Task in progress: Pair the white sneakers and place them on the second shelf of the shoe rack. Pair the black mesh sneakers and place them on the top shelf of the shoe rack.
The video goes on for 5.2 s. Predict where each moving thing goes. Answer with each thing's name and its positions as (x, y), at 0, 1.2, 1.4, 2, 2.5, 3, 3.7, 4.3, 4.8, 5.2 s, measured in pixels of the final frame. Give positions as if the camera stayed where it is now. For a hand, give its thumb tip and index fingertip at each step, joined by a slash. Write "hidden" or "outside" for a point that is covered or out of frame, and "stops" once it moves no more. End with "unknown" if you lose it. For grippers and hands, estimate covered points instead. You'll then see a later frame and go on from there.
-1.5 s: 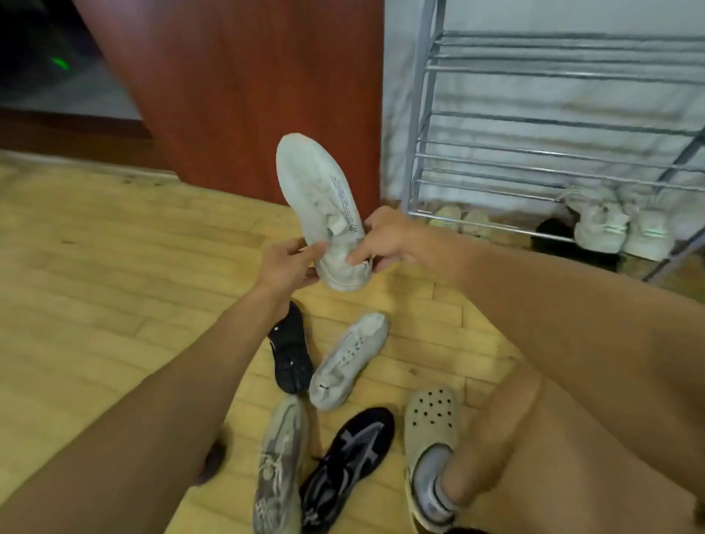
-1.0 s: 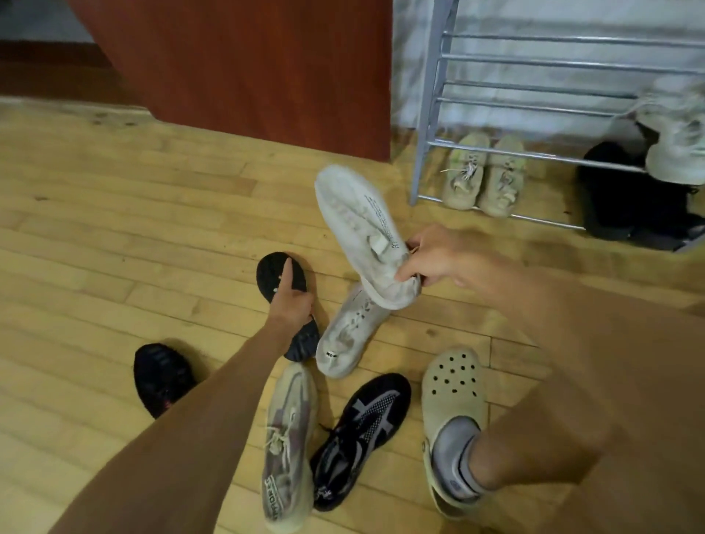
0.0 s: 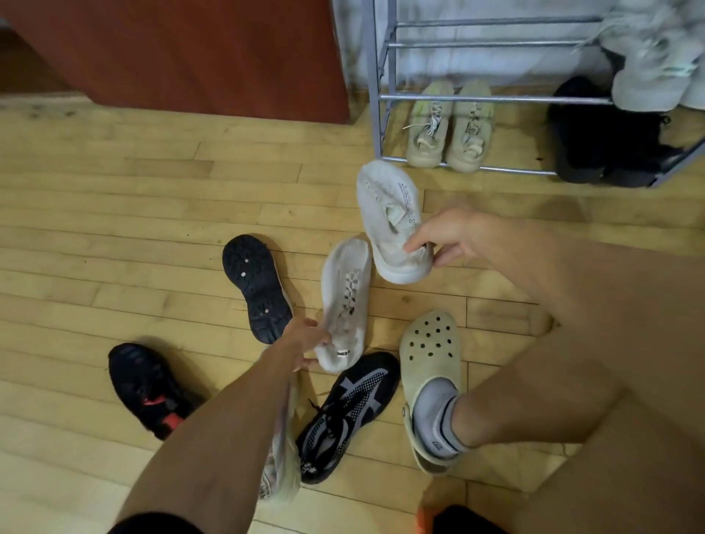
white sneaker: (392, 220) (533, 96) (524, 116) (500, 63) (477, 58) stops
white sneaker: (345, 303) (461, 85) (458, 108) (435, 61) (426, 52) (421, 57) stops
black and gray mesh sneaker: (347, 414) (347, 414) (347, 414) (347, 414) (347, 414) (347, 414) (347, 414) (346, 416) (295, 227) outside
left hand: (329, 345)/(322, 327) (450, 101)/(447, 104) (449, 117)/(447, 118) (429, 69)/(419, 71) (402, 50)/(413, 51) (374, 78)/(377, 87) (320, 413)/(317, 393) (317, 430)/(319, 417) (291, 260)/(285, 251) outside
right hand: (404, 252)/(411, 238) (599, 141)/(582, 119) (591, 150)/(575, 126) (514, 85)/(526, 74) (484, 86)/(484, 80) (424, 113)/(435, 124) (354, 267)/(348, 251) (373, 267)/(369, 254) (364, 225)/(370, 215) outside

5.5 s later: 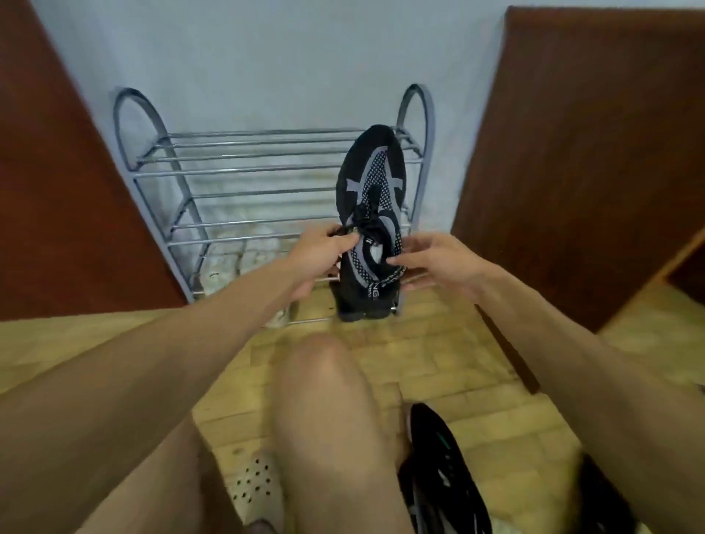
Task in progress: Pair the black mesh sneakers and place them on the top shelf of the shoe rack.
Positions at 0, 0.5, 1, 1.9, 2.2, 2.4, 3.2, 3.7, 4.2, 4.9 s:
black and gray mesh sneaker: (371, 215) (502, 367) (461, 388) (481, 368) (464, 341) (420, 307) (337, 221) (341, 203) (341, 205) (338, 195)
black and gray mesh sneaker: (416, 501) (416, 501) (416, 501) outside (575, 484) (507, 407) (385, 219) (377, 196) stops
left hand: (359, 234)/(362, 234) (502, 425)/(495, 412) (466, 438)/(452, 426) (478, 430)/(473, 415) (464, 395)/(459, 382) (421, 362)/(411, 344) (335, 245)/(329, 242) (338, 208)/(331, 207) (342, 211)/(340, 212) (485, 393)/(481, 389)
right hand: (390, 264)/(386, 254) (531, 409)/(522, 402) (504, 521)/(498, 527) outside (616, 508)/(610, 499) (543, 443)/(541, 424) (404, 240)/(404, 233) (390, 204)/(388, 204) (393, 217)/(393, 214) (536, 420)/(524, 416)

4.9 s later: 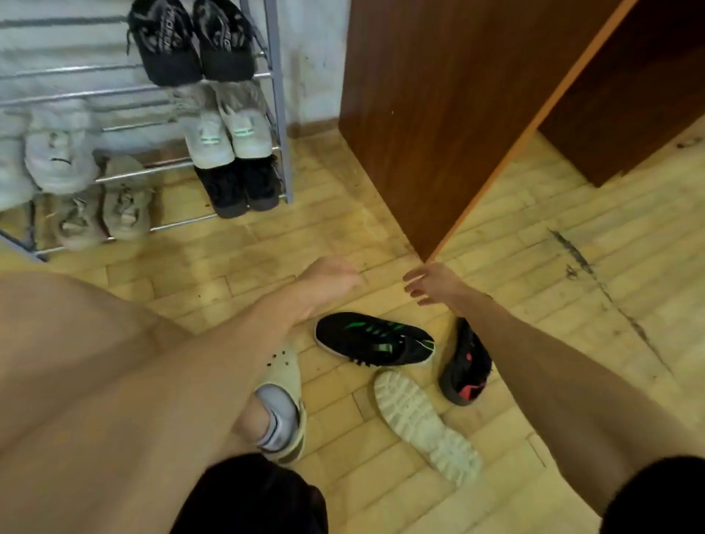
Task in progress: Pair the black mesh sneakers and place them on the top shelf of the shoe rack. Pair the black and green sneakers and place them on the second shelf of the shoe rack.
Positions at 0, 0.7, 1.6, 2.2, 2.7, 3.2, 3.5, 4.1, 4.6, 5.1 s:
black and green sneaker: (374, 339) (367, 337) (345, 241) outside outside outside outside outside outside (2, 422)
left hand: (362, 274)/(361, 269) (361, 297)/(365, 293) (315, 225)/(312, 229) outside outside outside outside outside outside outside
right hand: (416, 288)/(407, 286) (402, 347)/(407, 320) (379, 264)/(387, 260) outside outside outside outside outside/(26, 423) (7, 444)/(47, 415) (27, 427)/(69, 403)

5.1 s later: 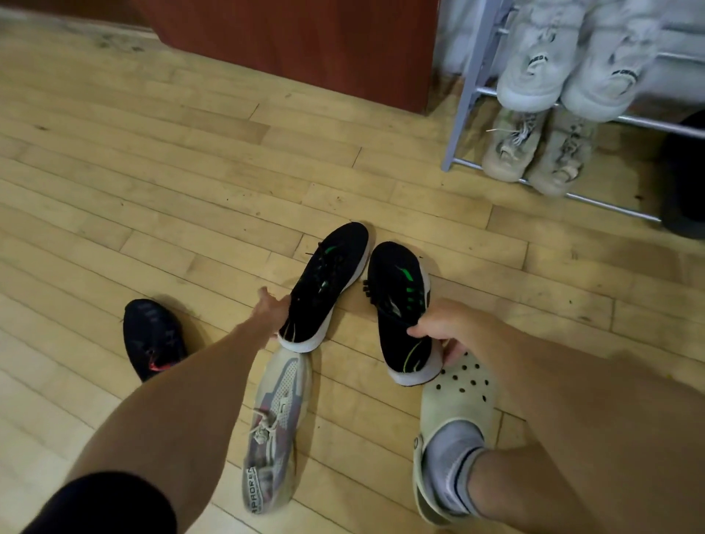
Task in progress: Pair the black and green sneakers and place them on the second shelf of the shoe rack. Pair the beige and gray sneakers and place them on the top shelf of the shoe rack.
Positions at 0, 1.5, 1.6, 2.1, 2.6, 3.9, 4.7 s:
black and green sneaker: (401, 313) outside outside outside outside outside outside
black and green sneaker: (324, 285) outside outside outside outside outside outside
beige and gray sneaker: (275, 429) (275, 429) (275, 429) (275, 429) (275, 429) (275, 429) (268, 361)
left hand: (289, 296)/(277, 297) (661, 20)/(605, 28) outside/(640, 10) outside outside (268, 414)/(253, 393) (267, 405)/(266, 393)
right hand: (409, 330)/(429, 327) outside outside outside outside (403, 319)/(385, 305) (379, 339)/(374, 325)

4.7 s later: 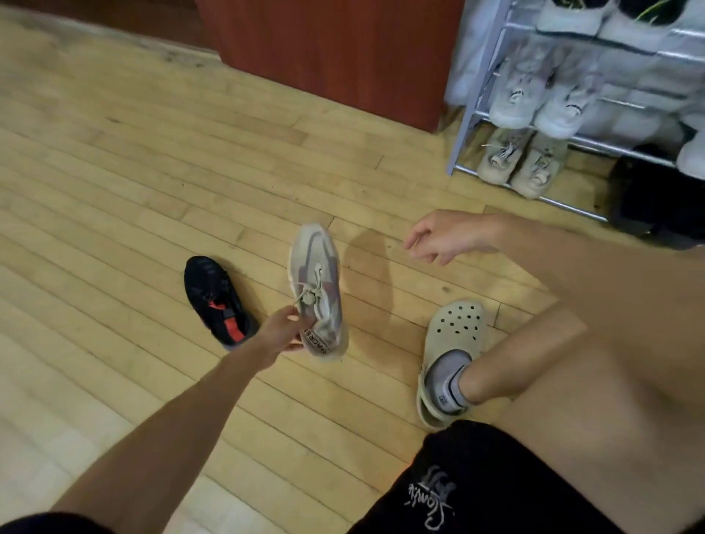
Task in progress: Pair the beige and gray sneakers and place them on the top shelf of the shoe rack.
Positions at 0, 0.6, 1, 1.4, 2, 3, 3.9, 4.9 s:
beige and gray sneaker: (316, 290) outside outside outside outside outside outside outside
left hand: (315, 318)/(311, 316) outside outside outside outside outside outside outside
right hand: (409, 252)/(403, 250) outside outside outside outside outside outside outside

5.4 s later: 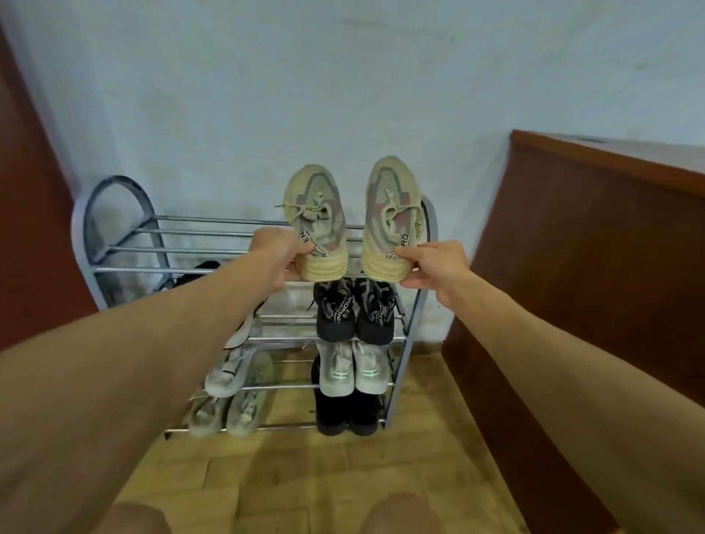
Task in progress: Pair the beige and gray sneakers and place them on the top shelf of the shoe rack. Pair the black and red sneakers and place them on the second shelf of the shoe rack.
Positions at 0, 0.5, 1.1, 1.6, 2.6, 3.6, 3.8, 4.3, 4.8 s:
beige and gray sneaker: (316, 221) (336, 241) (338, 242) (338, 242) (338, 242) (338, 242) (338, 242) hidden hidden
beige and gray sneaker: (392, 218) (381, 242) (375, 243) (375, 243) (375, 243) (375, 243) (375, 243) hidden hidden
black and red sneaker: outside outside outside outside outside (18, 464) outside outside outside
left hand: (313, 250)/(309, 244) (332, 247)/(327, 249) (417, 327)/(407, 309) outside outside (53, 489)/(78, 454) outside outside outside
right hand: (393, 254)/(403, 256) (393, 248)/(400, 256) (464, 341)/(461, 336) outside outside (90, 474)/(115, 451) outside outside outside

